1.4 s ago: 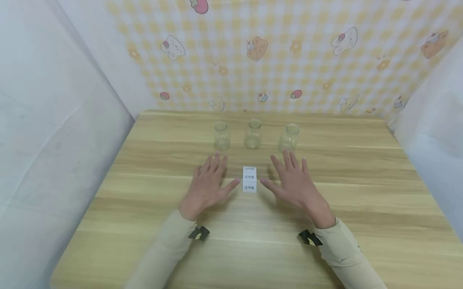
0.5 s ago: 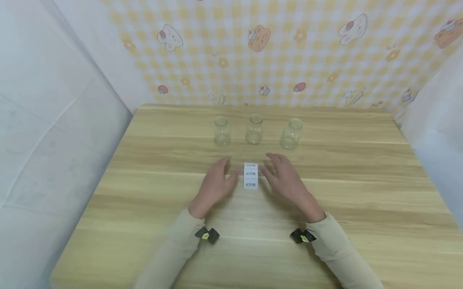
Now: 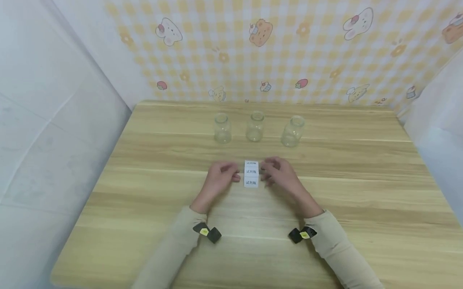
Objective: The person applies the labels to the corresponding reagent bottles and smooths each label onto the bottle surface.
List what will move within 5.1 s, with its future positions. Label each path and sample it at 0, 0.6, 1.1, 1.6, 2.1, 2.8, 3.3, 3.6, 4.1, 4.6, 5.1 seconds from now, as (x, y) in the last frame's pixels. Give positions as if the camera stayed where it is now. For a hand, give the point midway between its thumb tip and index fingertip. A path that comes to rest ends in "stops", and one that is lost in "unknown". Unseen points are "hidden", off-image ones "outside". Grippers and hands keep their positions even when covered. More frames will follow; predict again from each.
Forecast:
white label backing strip: (251, 174) (251, 174) (252, 173) (254, 173) (257, 164) (259, 164) (259, 166) (258, 166) (258, 167) (258, 171) (258, 174)
white printed label: (251, 163) (251, 164) (252, 162) (252, 162) (256, 152) (259, 152) (258, 154) (256, 155) (255, 157) (258, 159) (259, 162)
left hand: (235, 166) (240, 170) (243, 170) (246, 172) (251, 165) (251, 167) (248, 170) (250, 169) (253, 168) (255, 169) (257, 172)
right hand: (262, 162) (256, 167) (256, 168) (255, 169) (260, 161) (264, 166) (263, 166) (263, 167) (260, 170) (259, 171) (259, 173)

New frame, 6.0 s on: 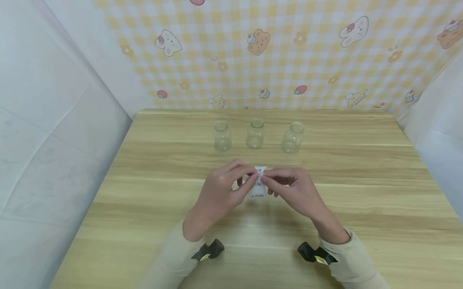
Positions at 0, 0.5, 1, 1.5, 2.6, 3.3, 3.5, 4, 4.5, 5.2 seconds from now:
white label backing strip: (258, 183) (257, 182) (255, 183) (253, 179) (252, 180) (241, 203) (238, 209) (240, 214) stops
white printed label: (258, 170) (257, 171) (254, 171) (250, 167) (241, 164) (236, 161) (237, 160) (246, 166) (257, 174) (257, 166)
left hand: (254, 178) (251, 175) (248, 174) (242, 169) (230, 162) (226, 161) (227, 161) (237, 166) (252, 178) (241, 165)
right hand: (259, 181) (260, 181) (259, 182) (258, 183) (258, 184) (246, 201) (243, 206) (251, 181) (256, 172) (263, 169)

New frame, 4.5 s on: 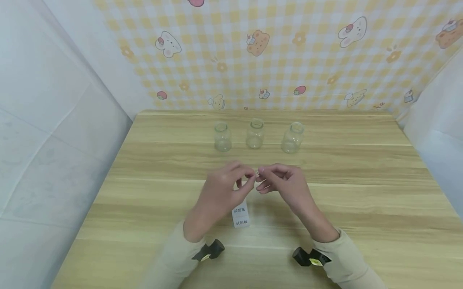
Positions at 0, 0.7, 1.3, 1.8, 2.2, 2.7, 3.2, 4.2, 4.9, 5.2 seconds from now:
white printed label: (257, 174) (257, 167) (255, 169) (255, 168) (255, 168) (255, 168) (255, 167) (228, 152) (220, 149) (218, 148)
left hand: (252, 178) (241, 165) (244, 169) (246, 170) (246, 170) (246, 170) (242, 167) (220, 152) (213, 152) (211, 150)
right hand: (256, 172) (263, 170) (262, 171) (263, 168) (262, 168) (262, 171) (263, 171) (232, 152) (223, 150) (221, 149)

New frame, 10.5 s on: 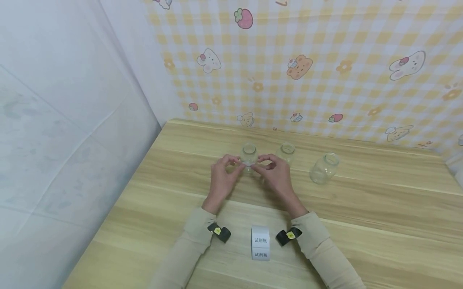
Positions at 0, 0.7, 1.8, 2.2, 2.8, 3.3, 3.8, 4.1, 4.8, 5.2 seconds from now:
white label backing strip: (260, 242) (260, 242) (260, 242) (260, 242) (260, 242) (260, 242) (260, 242) (260, 242) (266, 240) (281, 207)
left hand: (240, 165) (239, 165) (239, 168) (238, 169) (238, 170) (236, 167) (244, 200) (254, 219) (263, 246) (279, 217)
right hand: (253, 165) (255, 161) (250, 159) (252, 159) (253, 159) (254, 161) (261, 178) (274, 201) (276, 242) (289, 219)

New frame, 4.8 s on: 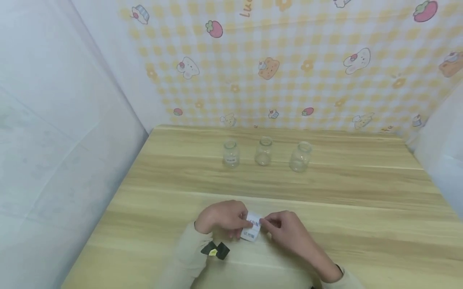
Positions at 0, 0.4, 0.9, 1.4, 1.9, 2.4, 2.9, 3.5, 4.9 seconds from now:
white label backing strip: (252, 227) (261, 194) (266, 182) (270, 179) (272, 181) stops
left hand: (245, 230) (256, 200) (256, 188) (267, 186) (271, 187) (271, 188) (271, 187) (270, 185) (265, 180)
right hand: (257, 225) (266, 201) (271, 190) (276, 187) stops

